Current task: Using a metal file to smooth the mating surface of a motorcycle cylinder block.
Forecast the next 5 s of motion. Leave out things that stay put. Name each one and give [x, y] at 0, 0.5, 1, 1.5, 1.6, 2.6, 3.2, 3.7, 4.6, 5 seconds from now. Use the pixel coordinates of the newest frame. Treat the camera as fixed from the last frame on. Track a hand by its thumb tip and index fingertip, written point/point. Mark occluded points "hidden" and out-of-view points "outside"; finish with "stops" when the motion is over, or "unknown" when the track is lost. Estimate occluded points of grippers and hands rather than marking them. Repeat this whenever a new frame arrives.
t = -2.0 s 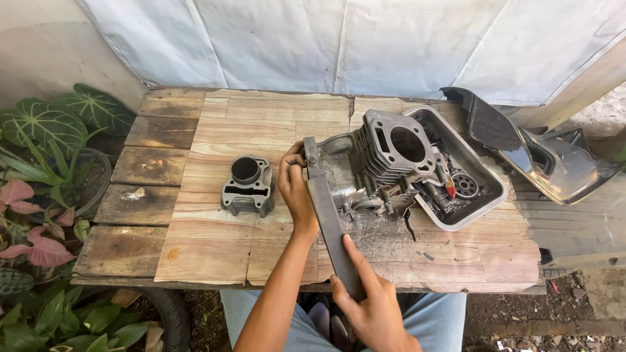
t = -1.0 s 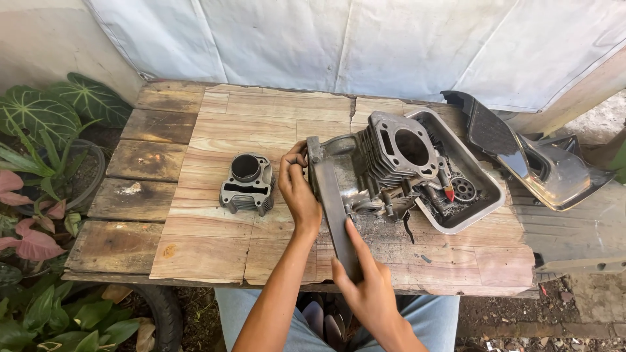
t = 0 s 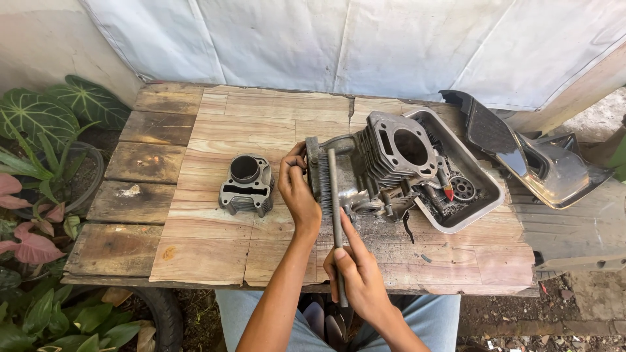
long flat grey wire brush: [337, 227] [338, 199] [347, 230] [347, 233] [347, 229] [348, 242] [340, 220] [339, 229] [344, 226] [344, 232]
left hand: [299, 167]/[306, 172] [296, 167]/[307, 171] [298, 168]/[308, 170] [299, 168]/[308, 172] [298, 167]/[308, 171] [298, 168]/[311, 169] [299, 170]/[312, 169] [298, 169]/[312, 168] [298, 168]/[316, 162] [298, 168]/[312, 167]
right hand: [338, 251]/[340, 210] [342, 220]/[341, 185] [354, 249]/[347, 208] [352, 253]/[346, 210] [351, 249]/[345, 207] [352, 265]/[349, 220] [341, 240]/[342, 199] [338, 250]/[343, 209] [350, 243]/[348, 202] [348, 250]/[344, 209]

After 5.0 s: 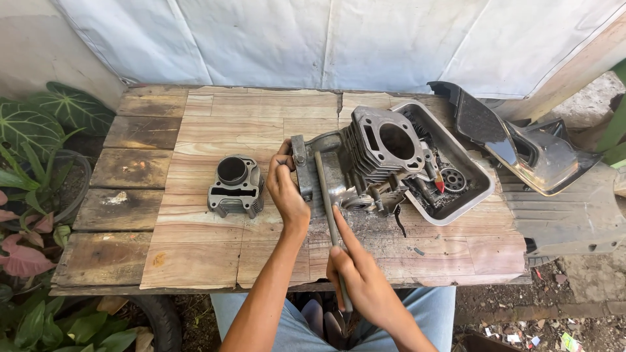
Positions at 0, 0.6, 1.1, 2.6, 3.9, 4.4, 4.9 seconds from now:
long flat grey wire brush: [332, 229] [331, 219] [335, 231] [314, 202] [344, 209] [336, 192] [338, 190]
right hand: [336, 247]/[332, 206] [335, 239]/[332, 198] [339, 251]/[335, 207] [311, 248]/[325, 195] [364, 252]/[351, 200] [361, 213]/[343, 188] [359, 217]/[346, 183]

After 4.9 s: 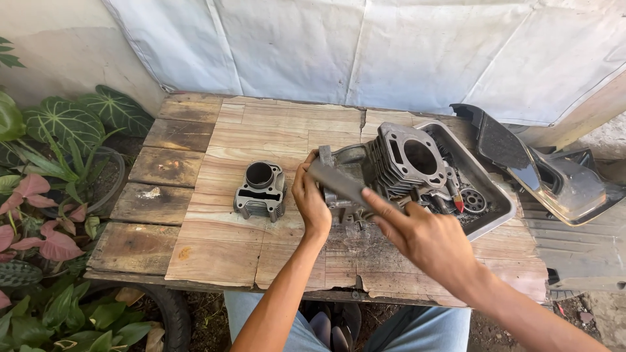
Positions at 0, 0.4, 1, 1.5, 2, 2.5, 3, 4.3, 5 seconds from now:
long flat grey wire brush: [360, 195] [355, 205] [350, 206] [342, 204] [341, 186] [333, 198] [342, 190] [361, 183] [348, 186]
left hand: [309, 172]/[324, 167] [315, 172]/[322, 175] [318, 171]/[322, 162] [325, 177]/[318, 170] [306, 171]/[323, 168] [304, 169]/[321, 159] [305, 174]/[318, 180] stops
right hand: [379, 222]/[368, 189] [374, 231]/[363, 200] [366, 234]/[358, 200] [358, 232]/[350, 200] [355, 217]/[350, 184] [348, 240]/[349, 199] [357, 224]/[355, 187] [369, 217]/[374, 176] [360, 223]/[360, 183]

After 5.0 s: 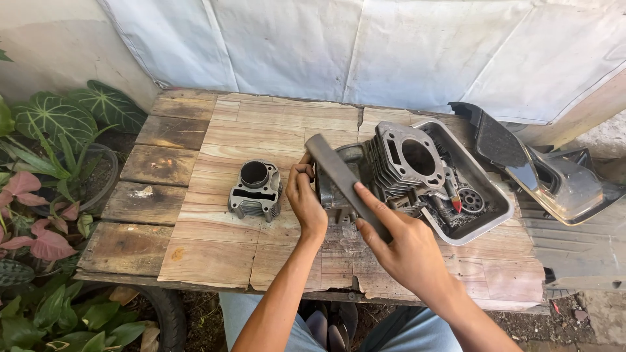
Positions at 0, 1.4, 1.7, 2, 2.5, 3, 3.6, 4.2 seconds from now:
long flat grey wire brush: [348, 187] [381, 231] [377, 235] [371, 226] [375, 219] [370, 218] [366, 214] [372, 240]
left hand: [304, 174]/[314, 182] [313, 175]/[320, 177] [320, 191]/[317, 163] [347, 215]/[323, 183] [349, 208]/[327, 183] [348, 206]/[328, 183] [347, 207]/[326, 183] [346, 210]/[332, 181]
right hand: [360, 224]/[361, 184] [381, 282]/[400, 236] [376, 284]/[390, 238] [372, 270]/[385, 227] [376, 261]/[388, 219] [368, 261]/[383, 221] [360, 256]/[377, 218] [383, 290]/[390, 240]

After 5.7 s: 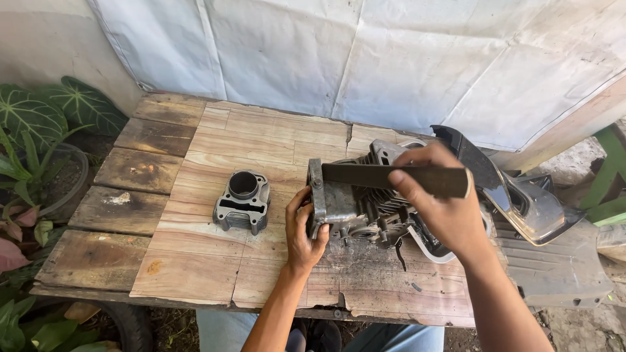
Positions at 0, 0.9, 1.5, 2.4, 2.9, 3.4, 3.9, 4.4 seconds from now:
long flat grey wire brush: [391, 178] [356, 244] [370, 245] [348, 263] [357, 271] [351, 270] [347, 243] [345, 243]
right hand: [394, 182]/[397, 168] [344, 282]/[340, 249] [359, 278]/[348, 249] [338, 300]/[333, 276] [350, 307]/[342, 288] [350, 303]/[336, 281] [342, 277]/[332, 257] [340, 275]/[329, 253]

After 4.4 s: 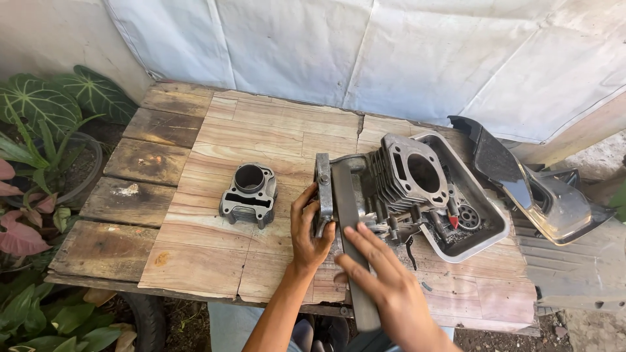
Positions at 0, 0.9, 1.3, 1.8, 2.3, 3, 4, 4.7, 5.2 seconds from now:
long flat grey wire brush: [353, 242] [372, 282] [362, 267] [362, 252] [368, 261] [372, 290] [368, 242] [374, 257] [373, 266]
right hand: [348, 275]/[336, 253] [354, 326]/[359, 309] [351, 308]/[347, 287] [350, 289]/[346, 269] [362, 301]/[352, 280] [380, 324]/[368, 294] [361, 282]/[354, 264] [368, 307]/[363, 289] [364, 308]/[359, 285]

